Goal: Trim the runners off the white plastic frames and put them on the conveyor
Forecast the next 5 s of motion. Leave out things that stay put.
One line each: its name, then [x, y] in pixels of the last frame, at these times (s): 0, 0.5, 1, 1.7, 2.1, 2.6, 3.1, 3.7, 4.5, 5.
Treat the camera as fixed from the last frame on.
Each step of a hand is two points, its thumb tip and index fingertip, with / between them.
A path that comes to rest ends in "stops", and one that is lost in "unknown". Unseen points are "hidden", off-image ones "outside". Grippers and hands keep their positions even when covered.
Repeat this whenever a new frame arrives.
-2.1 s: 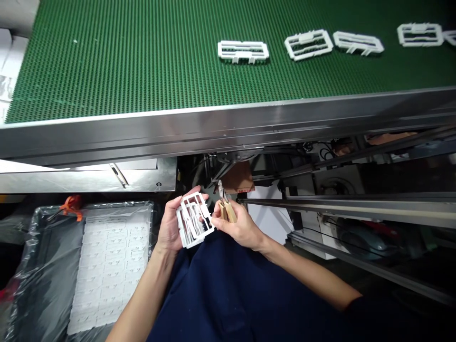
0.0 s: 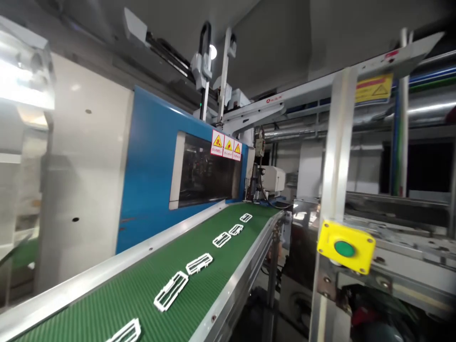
white plastic frame: [125, 334] outside outside hidden hidden hidden hidden hidden hidden hidden

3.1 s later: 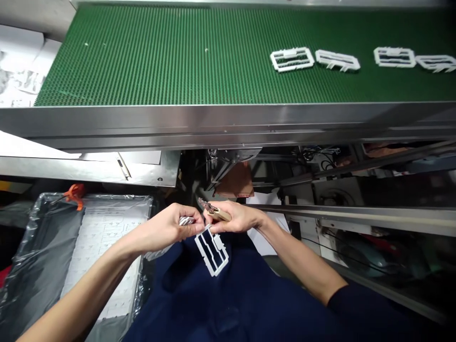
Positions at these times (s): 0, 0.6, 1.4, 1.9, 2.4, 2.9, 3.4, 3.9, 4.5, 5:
wooden-handled cutting pliers: [213, 210] [208, 215] [218, 230] [219, 229] [224, 218] [233, 214] [233, 218] [235, 218] [236, 205] [228, 200]
stack of white plastic frames: [171, 236] [172, 232] [164, 243] [170, 242] [172, 252] [180, 244] [182, 249] [184, 251] [185, 245] [192, 243]
white plastic frame: [212, 251] [204, 257] [202, 267] [205, 268] [205, 263] [202, 249] [204, 256] [205, 259] [205, 245] [207, 225]
left hand: [209, 224]/[200, 233] [194, 227]/[193, 236] [191, 232]/[182, 245] [198, 229]/[190, 244] [198, 224]/[193, 236] [196, 230]/[210, 213] [197, 238]/[213, 220] [199, 245]/[215, 224] [199, 230]/[212, 212] unknown
right hand: [211, 235]/[211, 225] [198, 239]/[202, 230] [233, 233]/[228, 225] [244, 227]/[239, 226] [243, 222]/[249, 219] [239, 220]/[237, 213] [243, 221]/[238, 213] [251, 217]/[249, 215] [233, 218]/[241, 217] [219, 222]/[225, 216]

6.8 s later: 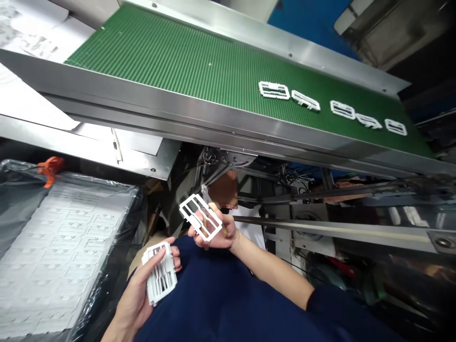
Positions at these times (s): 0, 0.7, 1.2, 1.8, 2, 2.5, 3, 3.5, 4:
wooden-handled cutting pliers: [211, 203] [174, 206] [140, 210] [91, 208] [75, 173] [65, 130] [65, 134] stops
stack of white plastic frames: [160, 273] [110, 259] [92, 239] [61, 212] [19, 198] outside outside outside hidden
white plastic frame: [201, 218] [156, 221] [111, 215] hidden hidden hidden hidden hidden hidden
left hand: [169, 253]/[171, 237] [123, 236]/[135, 224] [102, 217]/[110, 210] [62, 197]/[73, 199] [23, 177]/[36, 183] outside outside outside [95, 230]/[82, 230]
right hand: [220, 214]/[200, 221] [175, 216]/[157, 224] [105, 237]/[121, 222] [56, 222]/[74, 212] [38, 175]/[61, 175] [58, 132]/[62, 115] [58, 132]/[63, 116] [52, 134]/[67, 121] [52, 199]/[49, 196]

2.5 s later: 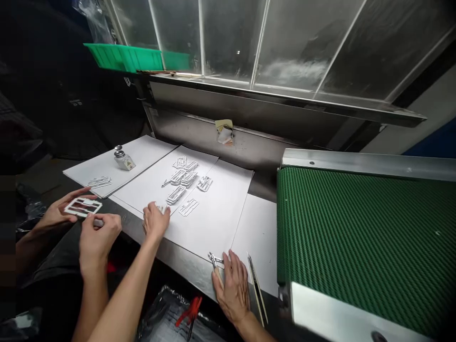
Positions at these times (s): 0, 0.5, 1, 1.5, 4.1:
stack of white plastic frames: [160, 210] [164, 193] [161, 219] hidden hidden
left hand: [168, 209]/[157, 206] [172, 192]/[162, 191] [162, 309]/[157, 305] outside unknown
right hand: [217, 277]/[223, 256] [216, 274]/[221, 255] [213, 280]/[222, 259] outside unknown

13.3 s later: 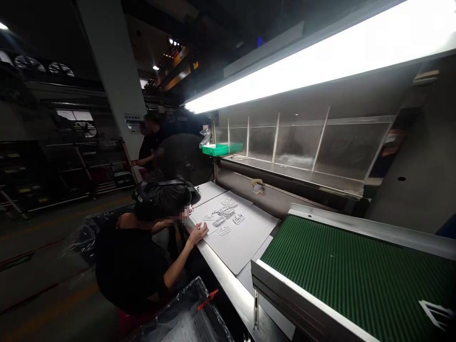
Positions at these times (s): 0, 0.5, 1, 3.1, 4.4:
wooden-handled cutting pliers: [243, 300] outside outside hidden outside
white plastic frame: [439, 317] [439, 317] [439, 317] outside outside
left hand: [211, 217]/[214, 219] outside outside [437, 309]/[427, 298] outside

